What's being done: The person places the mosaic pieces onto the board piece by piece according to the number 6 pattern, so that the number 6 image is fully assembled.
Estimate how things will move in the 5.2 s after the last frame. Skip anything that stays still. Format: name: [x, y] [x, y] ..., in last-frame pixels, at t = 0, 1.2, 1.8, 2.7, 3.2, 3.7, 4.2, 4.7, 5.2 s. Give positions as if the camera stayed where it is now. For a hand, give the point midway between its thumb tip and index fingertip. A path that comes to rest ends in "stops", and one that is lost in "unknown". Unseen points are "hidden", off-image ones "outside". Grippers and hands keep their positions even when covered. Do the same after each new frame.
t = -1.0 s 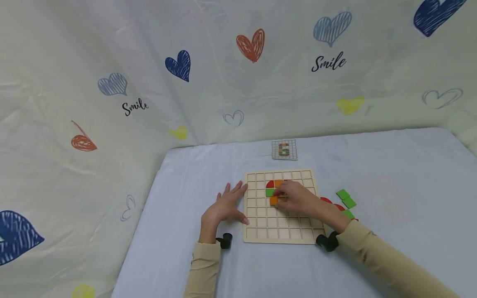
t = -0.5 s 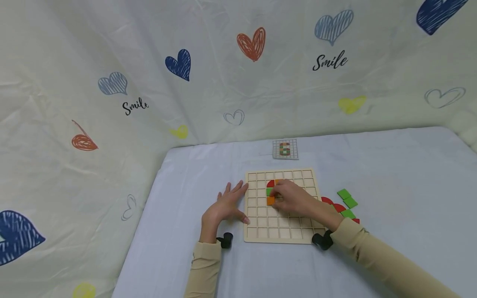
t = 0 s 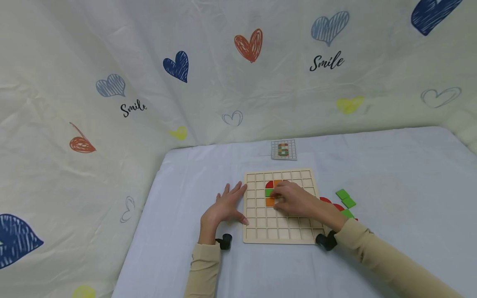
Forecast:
green square tile: hidden [328, 212] [329, 208] [330, 208] [328, 207] [317, 202] [302, 200] [290, 200] [283, 201]
right hand: [280, 204] [321, 202] [332, 212] [334, 212] [332, 206] [325, 202] [311, 201] [298, 201] [289, 202]

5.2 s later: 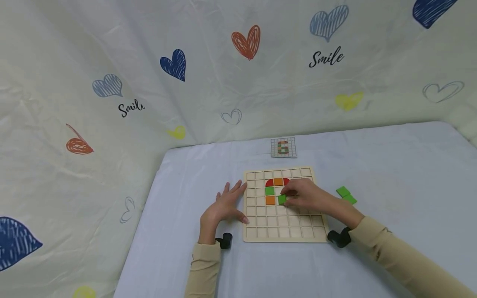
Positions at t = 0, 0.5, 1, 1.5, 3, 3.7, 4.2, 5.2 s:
red quarter-circle tile: hidden hidden hidden hidden [326, 197] [325, 197] [315, 195] [290, 200]
right hand: [289, 201] [288, 201] [290, 201] [295, 201] [331, 200] [329, 199] [320, 196] [294, 198]

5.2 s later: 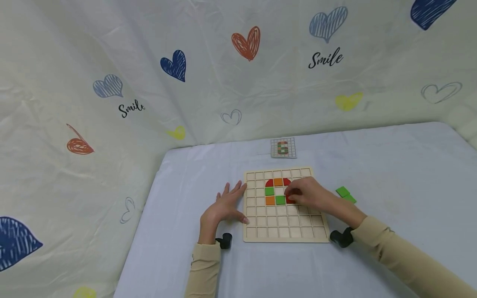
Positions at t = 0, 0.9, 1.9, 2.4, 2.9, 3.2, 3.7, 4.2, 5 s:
green square tile: [343, 192] [343, 192] [343, 192] [343, 191] [341, 191] [341, 191] [340, 191] [339, 192] [325, 196]
right hand: [294, 197] [304, 195] [346, 193] [348, 195] [349, 194] [348, 194] [346, 194] [342, 193] [332, 199]

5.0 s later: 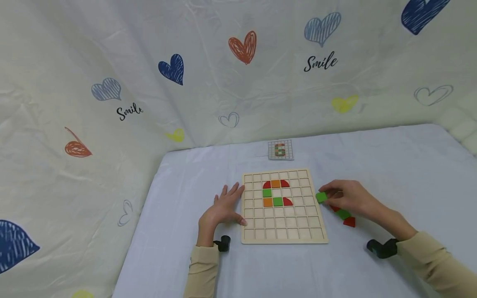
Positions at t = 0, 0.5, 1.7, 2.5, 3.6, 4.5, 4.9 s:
green square tile: [321, 197] [311, 202] [290, 210] stops
right hand: [328, 199] [318, 205] [296, 212] [306, 210] [344, 207] [350, 203] [346, 200]

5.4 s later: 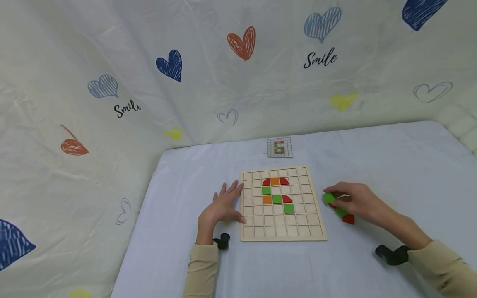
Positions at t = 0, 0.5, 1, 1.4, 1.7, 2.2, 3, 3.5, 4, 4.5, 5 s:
green square tile: [329, 198] [317, 205] [308, 210] [298, 216] [292, 218] stops
right hand: [335, 200] [322, 208] [315, 213] [303, 220] [298, 222] [294, 222] [316, 210] [329, 208] [333, 207] [325, 208] [306, 217]

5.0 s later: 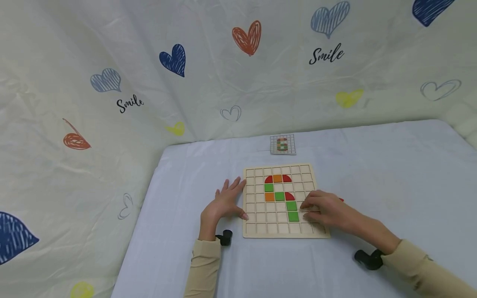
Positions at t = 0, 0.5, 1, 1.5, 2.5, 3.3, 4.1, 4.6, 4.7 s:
green square tile: [293, 216] [293, 216] [293, 217] [294, 216] [293, 216] [329, 213] stops
right hand: [310, 215] [301, 220] [300, 220] [300, 219] [296, 218] [332, 212] [341, 204] stops

